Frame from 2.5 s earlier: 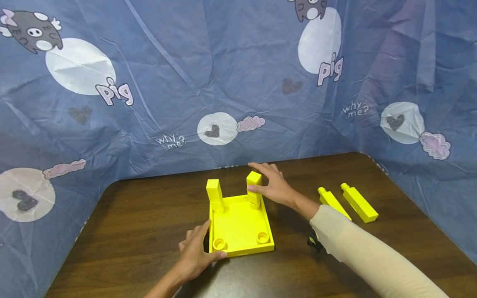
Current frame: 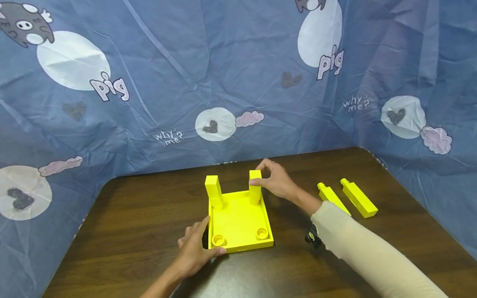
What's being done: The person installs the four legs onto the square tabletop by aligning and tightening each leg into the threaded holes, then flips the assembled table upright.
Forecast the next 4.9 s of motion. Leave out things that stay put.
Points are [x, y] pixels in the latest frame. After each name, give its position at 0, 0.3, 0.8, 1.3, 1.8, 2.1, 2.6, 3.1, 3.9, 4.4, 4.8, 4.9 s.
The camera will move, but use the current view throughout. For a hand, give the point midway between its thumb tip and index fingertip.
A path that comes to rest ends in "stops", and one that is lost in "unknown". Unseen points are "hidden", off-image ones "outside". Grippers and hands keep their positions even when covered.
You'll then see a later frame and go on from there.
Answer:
right hand: [250, 176] [249, 177] [248, 175] [251, 180] [247, 173] [248, 177] [247, 177] [247, 177] [260, 177] [270, 179] [283, 181] [285, 183]

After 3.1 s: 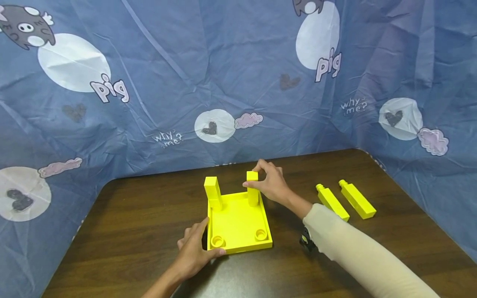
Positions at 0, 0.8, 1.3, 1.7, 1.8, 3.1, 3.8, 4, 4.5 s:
right hand: [246, 178] [259, 178] [269, 180] [281, 182] [284, 184] [327, 193] [332, 200] [331, 202] [330, 204]

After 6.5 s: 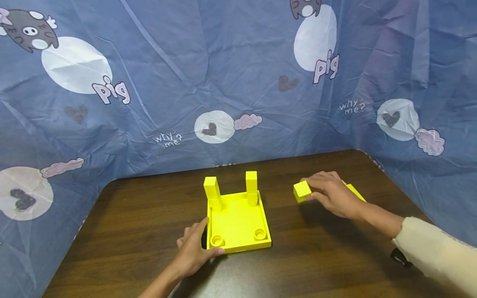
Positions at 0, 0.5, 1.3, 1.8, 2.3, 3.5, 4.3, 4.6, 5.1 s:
yellow square table leg: [303, 191] [297, 192] [278, 201] [265, 214] [263, 219] [260, 221] stops
right hand: [298, 189] [293, 189] [276, 195] [263, 206] [261, 209] [255, 211] [254, 208] [256, 209] [250, 209]

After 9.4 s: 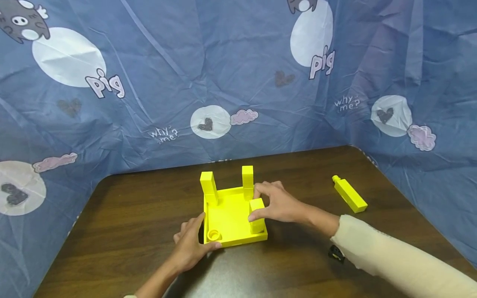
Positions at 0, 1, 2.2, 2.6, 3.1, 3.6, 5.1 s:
right hand: [250, 208] [248, 207] [259, 200] [269, 203] [292, 206] [323, 198] [341, 197]

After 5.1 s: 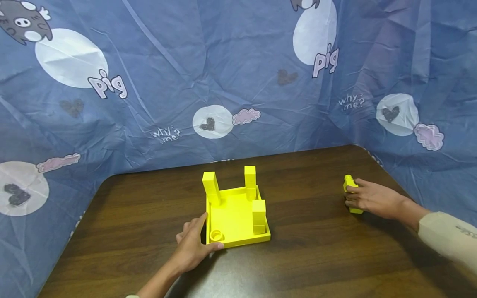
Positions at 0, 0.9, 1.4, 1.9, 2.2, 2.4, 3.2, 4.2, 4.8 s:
yellow square table leg: [353, 195] [341, 186] [331, 179] [313, 174] [304, 175] [298, 175] [258, 183] [221, 206] [210, 219]
right hand: [345, 198] [334, 189] [323, 184] [306, 176] [296, 176] [291, 174] [255, 179] [220, 200] [207, 213]

